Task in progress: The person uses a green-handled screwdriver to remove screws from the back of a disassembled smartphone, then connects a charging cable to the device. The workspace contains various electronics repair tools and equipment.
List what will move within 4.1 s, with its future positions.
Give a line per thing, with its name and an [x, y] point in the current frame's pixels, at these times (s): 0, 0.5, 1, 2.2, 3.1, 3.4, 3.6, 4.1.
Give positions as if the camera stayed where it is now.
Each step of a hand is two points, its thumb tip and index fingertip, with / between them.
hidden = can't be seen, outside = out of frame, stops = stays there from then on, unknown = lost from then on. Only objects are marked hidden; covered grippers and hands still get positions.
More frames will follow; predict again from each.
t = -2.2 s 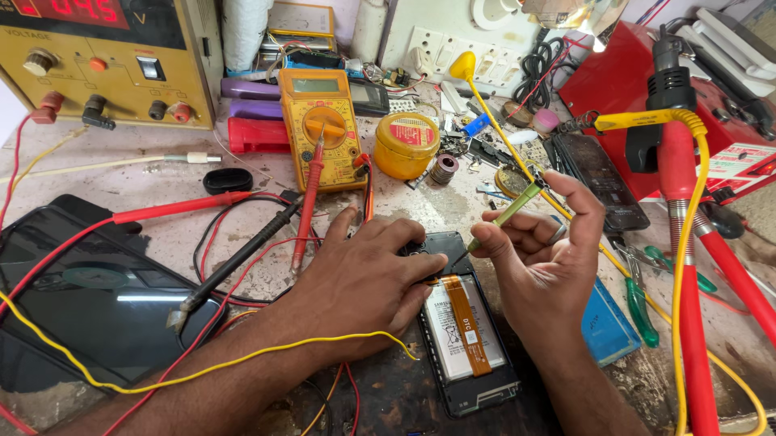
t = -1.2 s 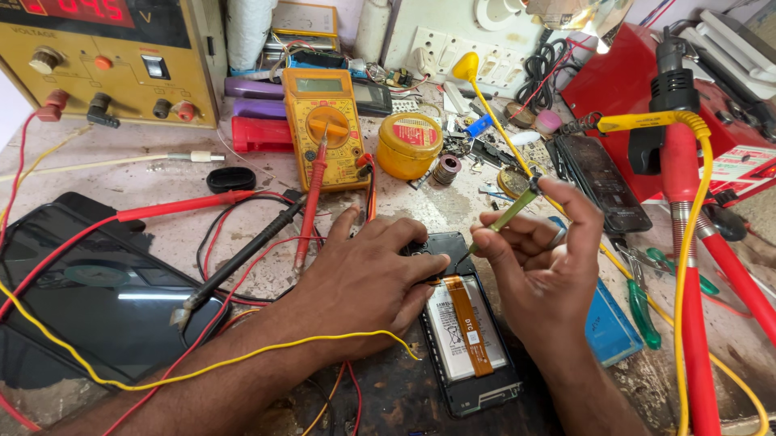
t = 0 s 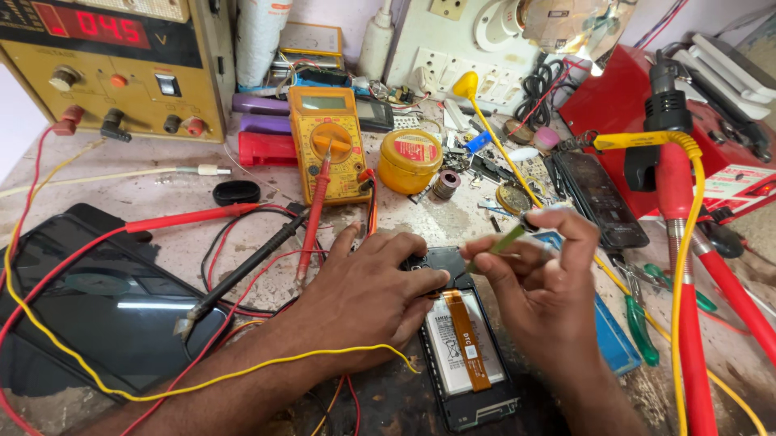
green-handled screwdriver: [500, 245] [499, 240] [493, 242] [609, 245] [499, 216] stops
opened smartphone with exposed battery: [461, 337] [462, 338] [462, 340] [465, 346] stops
left hand: [429, 311]/[444, 279] [428, 311]/[444, 281] [426, 313]/[441, 285] [437, 333]/[426, 231] [433, 343]/[428, 264] stops
right hand: [479, 259]/[529, 216] [479, 261]/[527, 215] [472, 266]/[520, 218] [580, 259]/[655, 220] [487, 217]/[533, 182] [487, 217]/[533, 182] [488, 218]/[535, 182] [487, 217]/[538, 179]

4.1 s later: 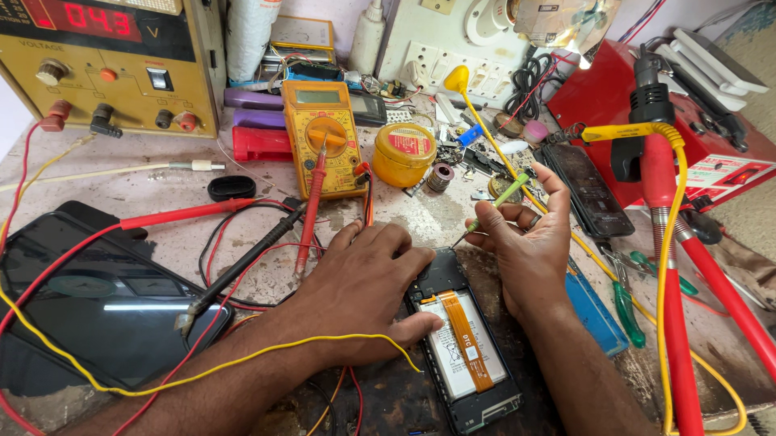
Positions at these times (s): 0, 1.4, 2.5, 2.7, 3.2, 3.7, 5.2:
green-handled screwdriver: [495, 205] [475, 213] [479, 212] [477, 210] [609, 250] [600, 244] [438, 200]
left hand: [431, 330]/[425, 254] [448, 346]/[430, 260] [445, 340]/[432, 258] [453, 333]/[435, 248] [444, 334]/[400, 237] [441, 343]/[409, 246] [385, 280]/[401, 217]
right hand: [480, 206]/[530, 168] [463, 218]/[506, 178] [460, 228]/[504, 185] [464, 221]/[512, 180] [587, 259]/[655, 220] [578, 254]/[647, 214] [425, 208]/[464, 162]

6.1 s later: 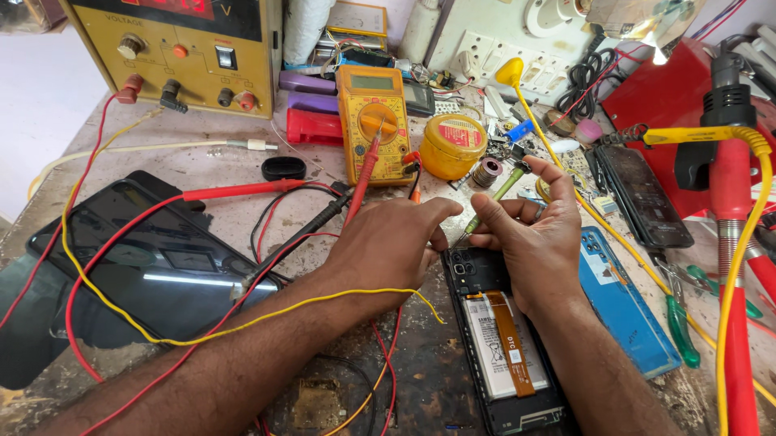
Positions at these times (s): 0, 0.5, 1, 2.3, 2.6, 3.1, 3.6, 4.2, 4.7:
green-handled screwdriver: [495, 198] [496, 199] [497, 198] [484, 211] [485, 217] [483, 217] [486, 218] [509, 206] [523, 198]
left hand: [432, 256]/[457, 208] [431, 256]/[457, 211] [430, 256]/[454, 210] [464, 290]/[454, 215] [460, 293]/[444, 225] [460, 287]/[441, 204] [463, 290]/[446, 215] [467, 293]/[453, 213] [460, 264]/[474, 206]

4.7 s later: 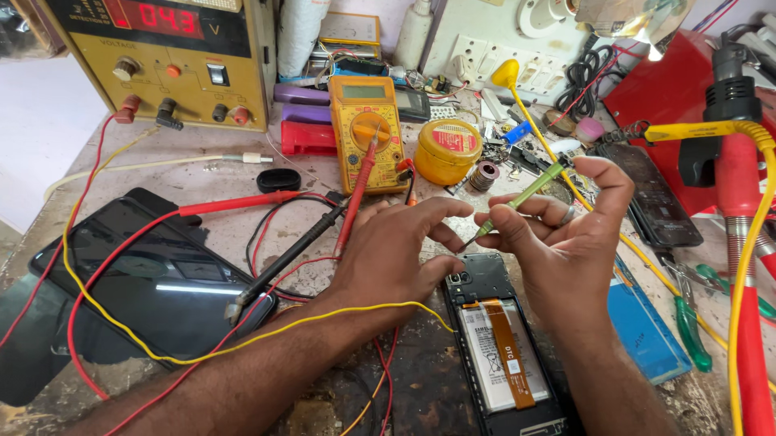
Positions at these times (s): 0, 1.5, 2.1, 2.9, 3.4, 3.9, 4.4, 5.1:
green-handled screwdriver: [517, 201] [559, 198] [557, 199] [548, 203] [521, 205] [509, 210] stops
left hand: [456, 270]/[467, 211] [469, 262]/[475, 192] [470, 258]/[470, 187] [467, 264]/[470, 193] [450, 265]/[459, 254] [443, 275]/[455, 262] [462, 298]/[451, 263] [470, 302]/[457, 270]
right hand: [499, 212]/[570, 166] [536, 207]/[629, 172] [529, 213]/[631, 177] [518, 225]/[616, 186] [499, 218]/[568, 164] [490, 226]/[545, 173] [488, 226]/[544, 173] [499, 227]/[541, 182]

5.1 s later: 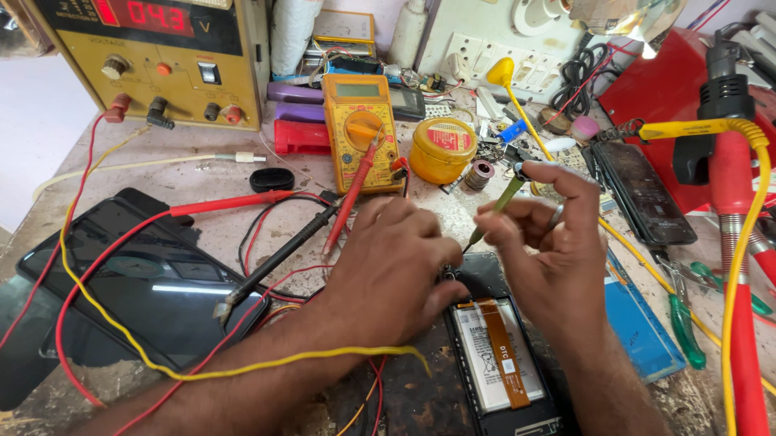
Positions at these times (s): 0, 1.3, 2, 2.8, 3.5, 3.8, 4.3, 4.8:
green-handled screwdriver: [497, 207] [506, 215] [494, 223] [685, 256] [677, 279] [674, 282] [629, 269] [618, 262]
opened smartphone with exposed battery: [495, 348] [499, 349] [498, 351] [481, 306] [469, 280] stops
left hand: [463, 299]/[450, 267] [461, 395]/[474, 283] [460, 385]/[465, 286] [491, 381]/[511, 275] [508, 394]/[526, 319] [511, 395]/[522, 310] [505, 392]/[519, 306] [508, 394]/[525, 312]
right hand: [492, 223]/[532, 178] [481, 230]/[538, 188] [476, 246]/[524, 202] [657, 265]/[767, 233] [639, 288]/[736, 258] [642, 289]/[742, 257] [608, 277]/[692, 239] [601, 262]/[676, 233]

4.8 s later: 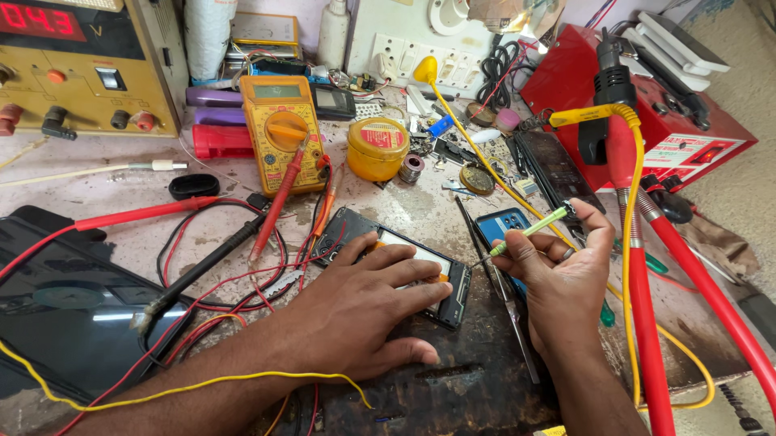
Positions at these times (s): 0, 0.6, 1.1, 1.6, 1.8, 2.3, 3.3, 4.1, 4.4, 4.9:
green-handled screwdriver: [525, 234] [524, 235] [519, 236] [508, 231] [501, 237] [503, 233] [500, 235] [513, 240] stops
left hand: [432, 364]/[445, 287] [431, 366]/[443, 288] [429, 365]/[442, 287] [442, 371]/[453, 293] [444, 372]/[452, 292] [442, 376]/[450, 289] [439, 372]/[448, 291] [439, 372]/[449, 292] [452, 366]/[456, 281] [453, 362]/[455, 282]
right hand: [510, 235]/[568, 203] [510, 236]/[566, 206] [500, 248]/[566, 206] [494, 233]/[551, 198] [487, 244]/[533, 205] [482, 243]/[545, 203] [480, 255]/[538, 213] [492, 257]/[561, 202] [488, 259]/[554, 201] [489, 259]/[562, 203]

